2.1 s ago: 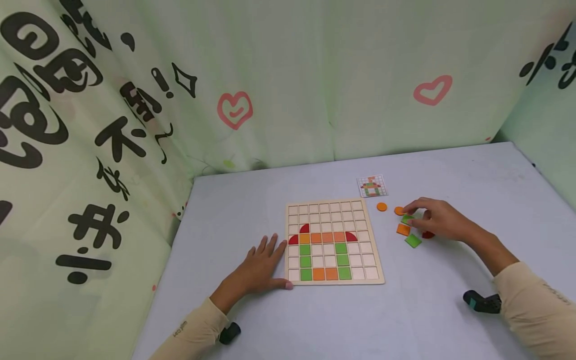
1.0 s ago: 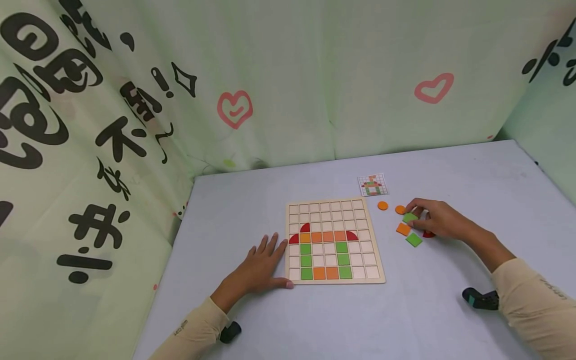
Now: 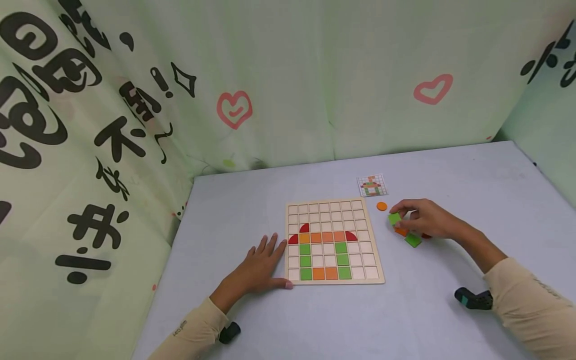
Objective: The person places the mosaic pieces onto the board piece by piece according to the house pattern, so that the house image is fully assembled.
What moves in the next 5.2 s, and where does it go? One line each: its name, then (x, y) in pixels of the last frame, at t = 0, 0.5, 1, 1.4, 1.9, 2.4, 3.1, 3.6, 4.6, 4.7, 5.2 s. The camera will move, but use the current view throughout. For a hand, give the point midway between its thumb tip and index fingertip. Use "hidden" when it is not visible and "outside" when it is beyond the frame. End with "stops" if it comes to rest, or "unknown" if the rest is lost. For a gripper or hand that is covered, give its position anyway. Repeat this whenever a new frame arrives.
green square tile: (394, 218) (379, 217) (358, 220) (340, 222) (324, 226) (314, 227) stops
right hand: (399, 220) (384, 219) (364, 222) (347, 223) (330, 226) (322, 226) (320, 226) (320, 226) (355, 222) (364, 223) (405, 231)

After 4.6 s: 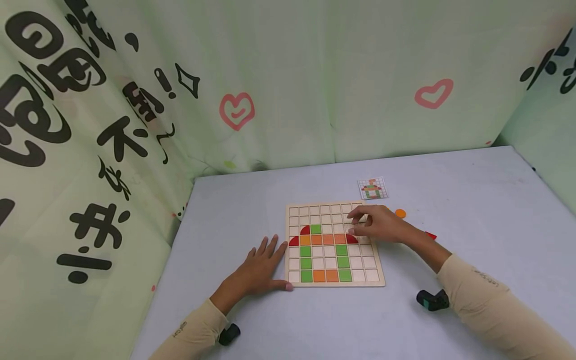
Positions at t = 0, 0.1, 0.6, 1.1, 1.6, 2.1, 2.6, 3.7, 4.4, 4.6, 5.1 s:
green square tile: (413, 244) (413, 244) (413, 244) (412, 241) (412, 241) (412, 242) (414, 241) (405, 238) (384, 233) (375, 231) (359, 228)
right hand: (356, 224) (365, 225) (406, 233) (413, 239) (413, 242) (414, 243) (416, 244) (407, 240) (389, 233) (382, 231) (367, 229)

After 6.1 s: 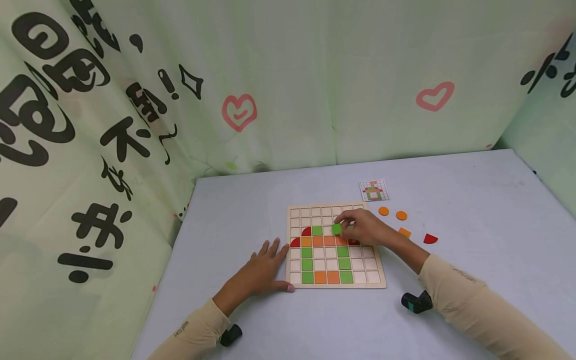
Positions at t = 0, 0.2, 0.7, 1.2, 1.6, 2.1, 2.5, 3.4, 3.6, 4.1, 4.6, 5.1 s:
right hand: (343, 229) (339, 228) (335, 229) (334, 229) (335, 228) (334, 228) (335, 227) (413, 229) (426, 231) (431, 237) (432, 236) (436, 238)

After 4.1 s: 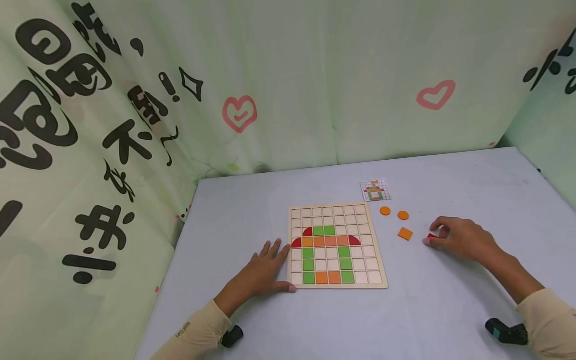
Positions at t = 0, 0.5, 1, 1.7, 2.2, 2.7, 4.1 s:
red quarter-circle tile: (432, 237) (436, 237) (436, 237) (437, 238) (435, 240) (431, 241) (394, 237)
right hand: (433, 237) (434, 236) (438, 237) (439, 240) (437, 239) (429, 240) (397, 239)

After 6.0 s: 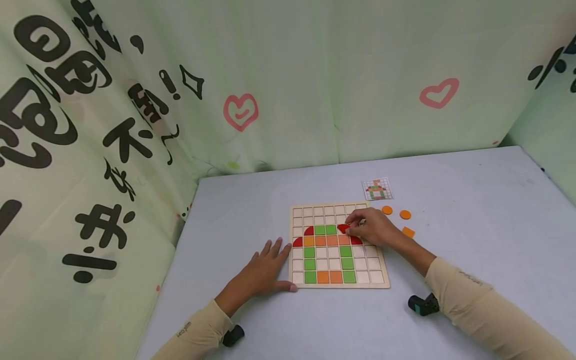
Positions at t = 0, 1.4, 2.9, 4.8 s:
right hand: (353, 227) (350, 227) (350, 230) (410, 234)

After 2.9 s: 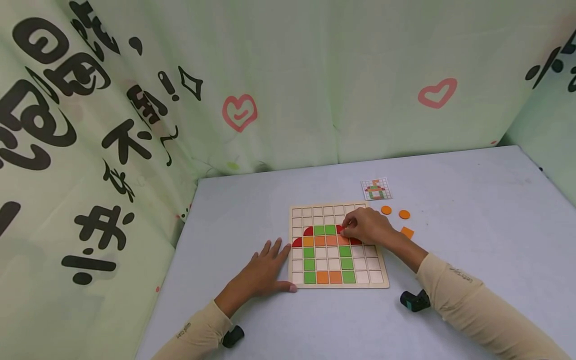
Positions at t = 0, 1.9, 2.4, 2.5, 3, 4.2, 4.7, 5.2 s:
orange square tile: (408, 232) (406, 232) (405, 231) (405, 231) (390, 230) (343, 219) (332, 219) (329, 219)
right hand: (349, 230) (409, 233) (407, 232) (407, 233) (395, 230) (350, 219) (338, 218) (337, 219)

